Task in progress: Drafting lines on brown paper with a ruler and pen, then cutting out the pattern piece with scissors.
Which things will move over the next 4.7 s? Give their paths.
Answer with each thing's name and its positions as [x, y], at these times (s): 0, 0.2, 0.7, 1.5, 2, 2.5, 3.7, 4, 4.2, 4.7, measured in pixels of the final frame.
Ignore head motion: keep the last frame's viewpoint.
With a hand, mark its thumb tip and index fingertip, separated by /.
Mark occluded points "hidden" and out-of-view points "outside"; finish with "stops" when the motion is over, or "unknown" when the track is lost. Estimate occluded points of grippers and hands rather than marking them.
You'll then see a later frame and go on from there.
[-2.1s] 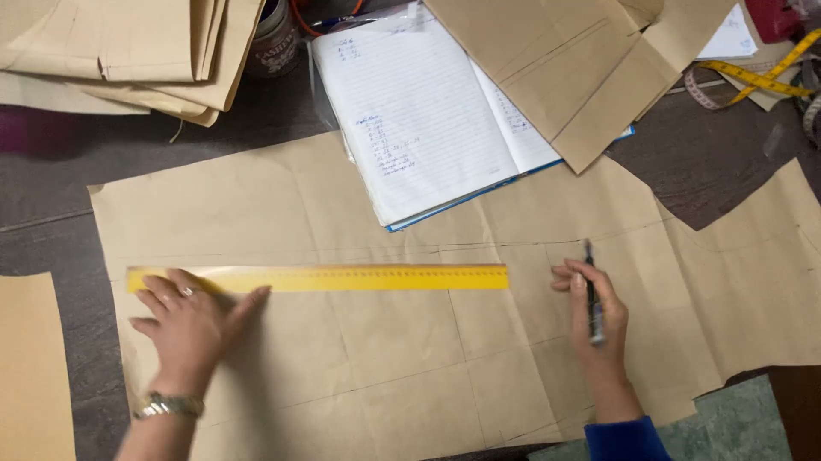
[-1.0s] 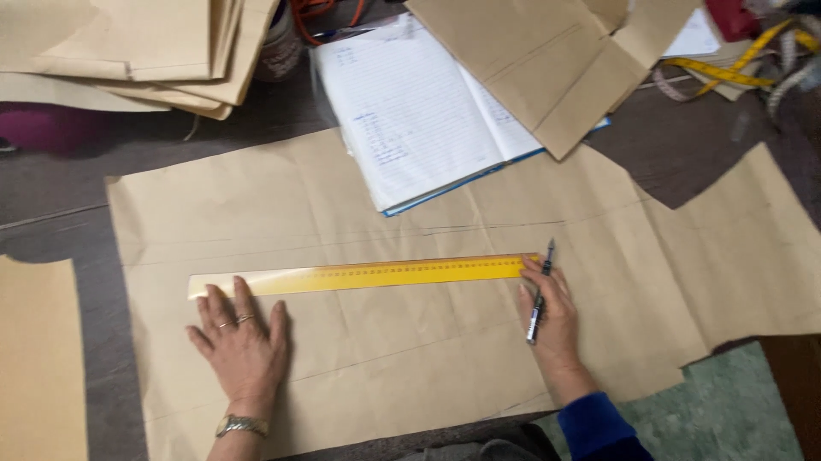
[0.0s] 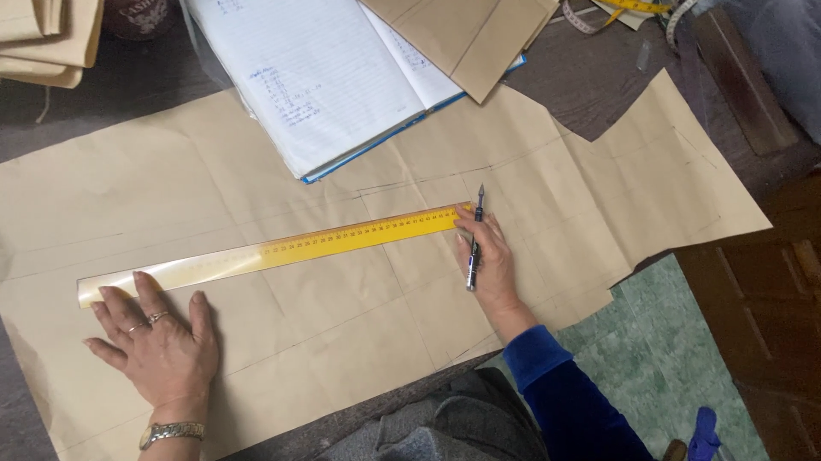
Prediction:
yellow ruler: [277, 254] [277, 252] [287, 248] [280, 252] [278, 248] [273, 247] [264, 245] [261, 243] [262, 244] [250, 248]
black and silver pen: [476, 239] [475, 238] [476, 238] [475, 238] [475, 238] [475, 240] [473, 242] [472, 241] [473, 241] [518, 216]
right hand: [458, 236]/[457, 224] [457, 236]/[457, 224] [458, 235]/[458, 227] [458, 236]/[457, 224] [457, 237]/[456, 222] [459, 238]/[455, 223] [456, 239]/[454, 225] [455, 237]/[452, 223] [455, 237]/[453, 223] [532, 194]/[490, 190]

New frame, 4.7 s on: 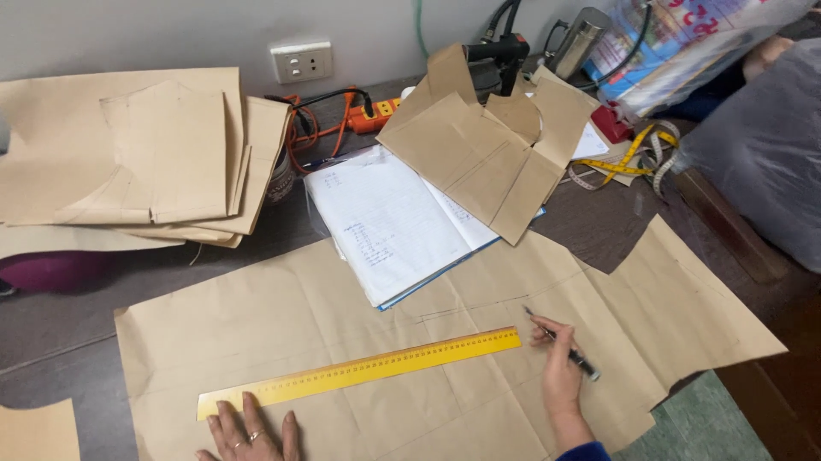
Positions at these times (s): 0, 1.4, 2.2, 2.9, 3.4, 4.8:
yellow ruler: [362, 370] [476, 317] stops
black and silver pen: [562, 343] [520, 254] [560, 241] [547, 310] [556, 315] [528, 323]
open blue-covered notebook: [408, 220] [414, 214] [413, 223] [427, 206] stops
folded brown paper pattern piece: [488, 154] [488, 154] [487, 154] [436, 240] [429, 266] [435, 266]
left hand: [292, 418]/[245, 395] [386, 256]/[392, 257] [391, 259]/[387, 266] [453, 285]/[443, 282] [514, 266]/[477, 242] [385, 315]/[370, 318]
right hand: [572, 326]/[535, 319] [524, 218]/[500, 236] [549, 209]/[553, 229] [522, 307]/[515, 319] [538, 291]/[516, 301] [508, 324]/[507, 323]

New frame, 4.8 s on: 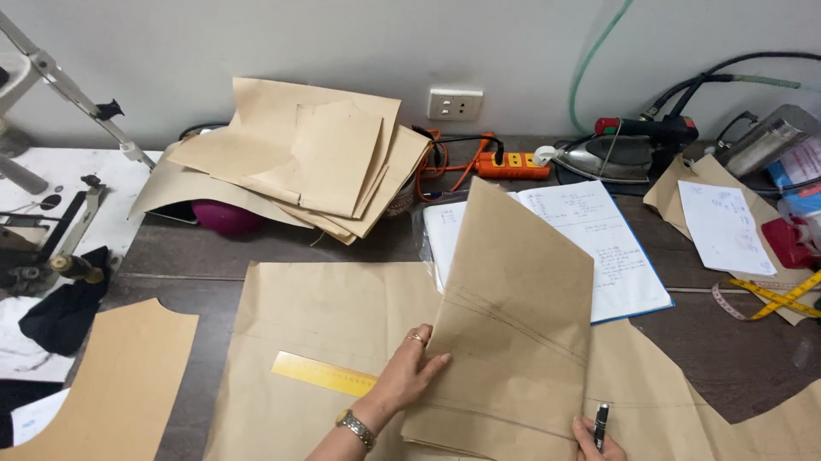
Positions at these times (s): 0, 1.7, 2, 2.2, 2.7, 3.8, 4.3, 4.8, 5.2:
yellow ruler: [353, 382] [353, 382] [353, 382] [353, 382] [353, 382] [353, 382] [353, 382] [353, 382] [403, 401]
black and silver pen: [599, 433] outside outside [587, 454] [687, 350] outside outside outside [679, 436]
open blue-covered notebook: [597, 243] [597, 243] [597, 243] [597, 243] [597, 243] [730, 283] [734, 260] [711, 263] [711, 263]
folded brown paper pattern piece: [513, 327] hidden [347, 137] [340, 194] stops
right hand: [575, 423]/[574, 421] [547, 455]/[533, 459] [556, 441]/[540, 446] [579, 410]/[568, 410] [683, 319]/[675, 325] outside outside outside [663, 415]/[646, 404]

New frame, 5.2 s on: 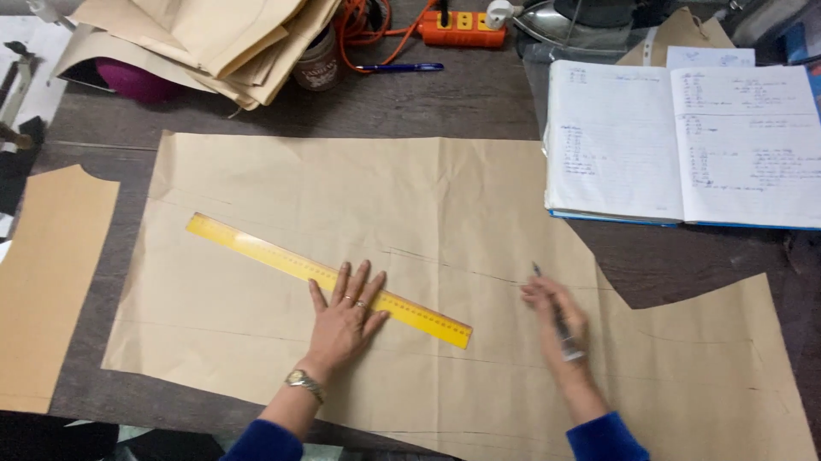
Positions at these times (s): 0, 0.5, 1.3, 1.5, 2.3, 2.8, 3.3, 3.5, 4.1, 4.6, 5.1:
yellow ruler: [328, 279] [331, 279] [334, 278] [330, 275] [319, 265] [217, 292] [336, 359] [359, 369] [373, 371] [373, 378] [286, 383]
black and silver pen: [557, 314] [477, 349] [460, 345] [449, 340] [434, 325] [386, 389] [433, 299] [419, 297] stops
left hand: [388, 314]/[384, 274] [387, 313]/[381, 274] [383, 314]/[378, 275] [383, 314]/[378, 275] [342, 309]/[330, 279] [252, 320]/[270, 305] [318, 412]/[326, 412] [340, 429]/[341, 410] [357, 437]/[348, 403] [358, 434]/[348, 401] [260, 427]/[257, 403]
right hand: [546, 294]/[535, 284] [455, 344]/[457, 317] [440, 345]/[440, 322] [435, 341]/[430, 317] [438, 345]/[420, 305] [361, 402]/[365, 361] [418, 305]/[414, 281] [406, 307]/[401, 279] [403, 308]/[399, 289] stops

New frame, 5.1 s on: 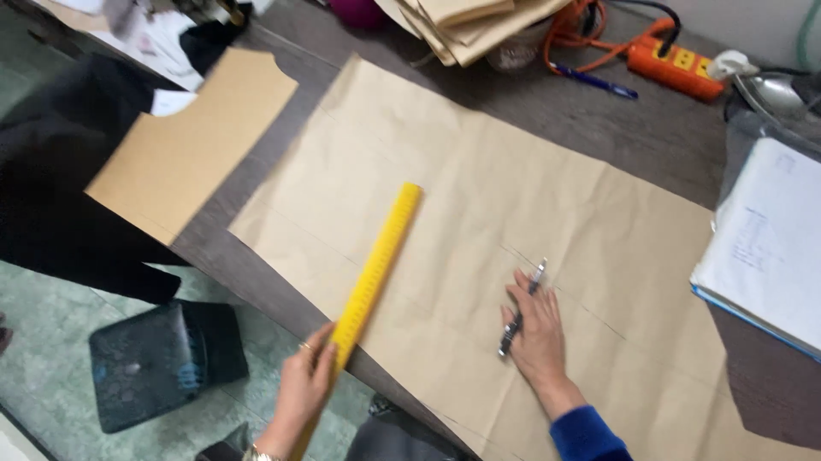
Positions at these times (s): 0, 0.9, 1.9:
yellow ruler: [353, 320] [258, 193] [255, 190]
left hand: [334, 347]/[336, 325] [233, 216]/[230, 223] [233, 212]/[229, 221]
right hand: [504, 310]/[509, 290] [501, 298]/[509, 282] [503, 293]/[509, 280]

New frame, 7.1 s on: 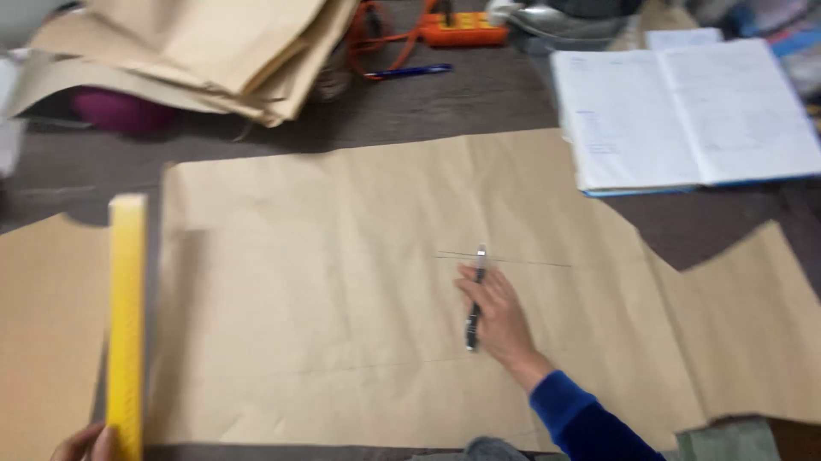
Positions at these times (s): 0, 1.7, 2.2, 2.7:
black and silver pen: [476, 298] hidden hidden [368, 287]
right hand: [466, 297]/[457, 285] [548, 273]/[536, 263] outside [798, 236]/[813, 208]

